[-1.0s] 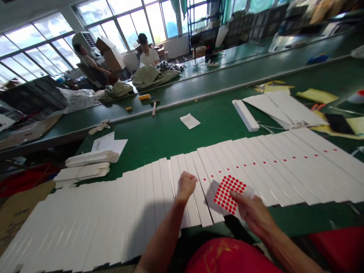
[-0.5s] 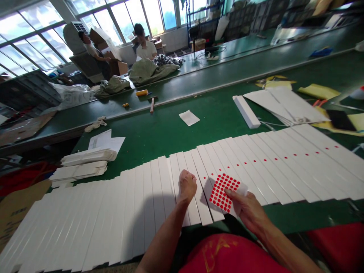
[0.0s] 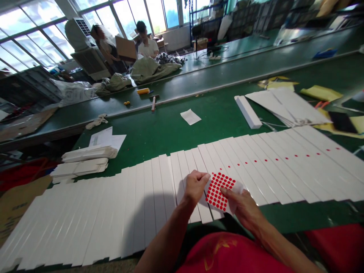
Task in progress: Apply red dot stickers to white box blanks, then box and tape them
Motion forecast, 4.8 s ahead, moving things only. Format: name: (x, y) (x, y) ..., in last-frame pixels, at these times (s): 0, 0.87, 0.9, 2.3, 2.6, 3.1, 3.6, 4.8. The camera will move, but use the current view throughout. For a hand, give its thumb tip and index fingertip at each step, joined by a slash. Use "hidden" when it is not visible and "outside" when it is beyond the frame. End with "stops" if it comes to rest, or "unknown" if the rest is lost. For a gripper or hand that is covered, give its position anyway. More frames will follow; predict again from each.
sheet of red dot stickers: (221, 191) (219, 192) (219, 192) (215, 193) (214, 193) (216, 192) (216, 192) (199, 209)
red dot sticker: hidden (192, 175) (190, 176) hidden hidden (249, 162) stops
left hand: (208, 175)/(211, 179) (191, 174)/(192, 175) (189, 174)/(190, 176) (204, 180)/(205, 181) (202, 179)/(203, 181) (179, 179)/(180, 183) (178, 180)/(179, 181) (151, 197)/(148, 204)
right hand: (220, 191)/(219, 184) (218, 191)/(217, 186) (218, 191)/(217, 186) (214, 192)/(213, 188) (213, 192)/(212, 187) (214, 193)/(215, 188) (215, 192)/(215, 188) (201, 207)/(199, 206)

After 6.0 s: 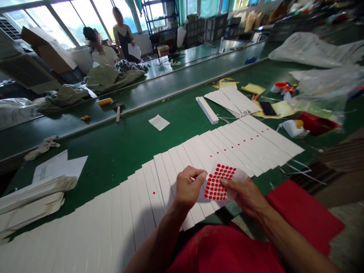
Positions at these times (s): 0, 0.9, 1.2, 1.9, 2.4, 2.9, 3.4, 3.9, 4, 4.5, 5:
sheet of red dot stickers: (221, 183) (242, 182) (240, 184) (236, 179) (230, 178) (229, 178) (227, 179) (223, 179) (223, 178) (222, 178) (220, 178)
red dot sticker: hidden hidden hidden hidden (213, 170) (200, 166) stops
left hand: (205, 173)/(208, 174) (201, 164)/(202, 166) (204, 162)/(206, 165) (215, 168)/(216, 172) (211, 169)/(211, 171) (196, 164)/(197, 167) (198, 167)/(198, 167) (210, 176)/(211, 178) (209, 176)/(210, 178) (188, 167)/(189, 170) (188, 169)/(187, 167)
right hand: (221, 179)/(218, 175) (241, 179)/(240, 175) (239, 180)/(238, 177) (236, 177)/(234, 173) (229, 175)/(229, 173) (227, 176)/(228, 174) (227, 178)/(227, 174) (222, 178)/(222, 173) (221, 178)/(221, 173) (221, 178)/(221, 173) (218, 178)/(219, 173)

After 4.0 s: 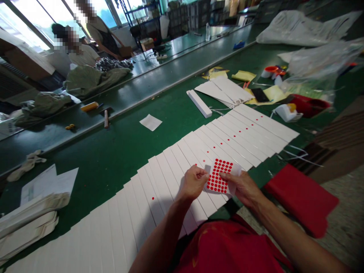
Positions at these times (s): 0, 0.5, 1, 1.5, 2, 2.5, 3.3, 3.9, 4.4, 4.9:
left hand: (206, 175)/(208, 178) (184, 168)/(186, 170) (185, 169)/(184, 168) (202, 181)/(203, 182) (180, 174)/(182, 177) (176, 174)/(179, 177) (196, 186)/(199, 188) (195, 195)/(196, 180) (197, 186)/(200, 189) (199, 187)/(200, 189)

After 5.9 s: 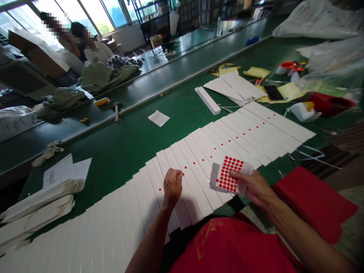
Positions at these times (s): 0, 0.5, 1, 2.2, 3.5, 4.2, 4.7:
sheet of red dot stickers: (231, 174) (222, 177) (219, 178) (210, 180) (197, 205) (163, 222) (122, 234)
left hand: (180, 174)/(183, 176) (175, 173)/(178, 175) (176, 174)/(177, 172) (170, 183)/(172, 186) (173, 203)/(171, 199) (141, 242)/(152, 230) (116, 251)/(116, 224)
right hand: (229, 175)/(230, 169) (220, 175)/(221, 171) (217, 178)/(217, 173) (207, 180)/(208, 174) (195, 200)/(191, 198) (159, 227)/(162, 214) (113, 238)/(122, 229)

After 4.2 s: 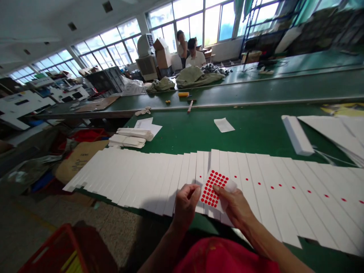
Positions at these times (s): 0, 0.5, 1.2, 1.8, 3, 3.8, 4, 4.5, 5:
sheet of red dot stickers: (216, 190) (180, 177) (164, 172) (164, 173) (165, 174) (165, 177) (164, 176) (165, 179) (163, 181)
left hand: (199, 187)/(201, 190) (175, 182)/(175, 170) (158, 168)/(164, 159) (160, 168)/(164, 160) (163, 171)/(165, 169) (163, 173)/(166, 165) (164, 171)/(166, 163) (165, 170)/(168, 168) (170, 169)/(172, 171)
right hand: (214, 189)/(215, 186) (178, 174)/(180, 174) (171, 166)/(174, 168) (168, 168)/(169, 171) (171, 168)/(171, 171) (170, 170)/(170, 176) (168, 170)/(169, 174) (168, 171)/(170, 177) (166, 173)/(170, 181)

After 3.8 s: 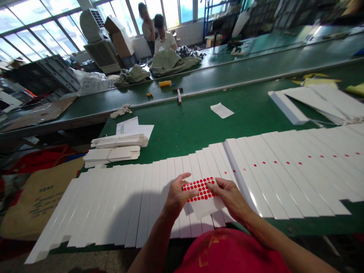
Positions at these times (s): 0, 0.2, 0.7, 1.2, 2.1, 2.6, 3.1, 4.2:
sheet of red dot stickers: (203, 195) (202, 194) (205, 198) (203, 202) (250, 206) (244, 207) (237, 205) (234, 208)
left hand: (199, 192)/(190, 176) (199, 188)/(189, 174) (198, 185)/(196, 179) (203, 181)/(206, 182) (211, 179)/(214, 181) (215, 176)/(216, 179) (230, 181)/(232, 186) (207, 180)/(208, 182)
right hand: (209, 184)/(209, 191) (208, 186)/(206, 189) (207, 187)/(209, 193) (204, 191)/(211, 198) (255, 195)/(254, 200) (250, 194)/(247, 202) (241, 194)/(241, 201) (235, 195)/(236, 203)

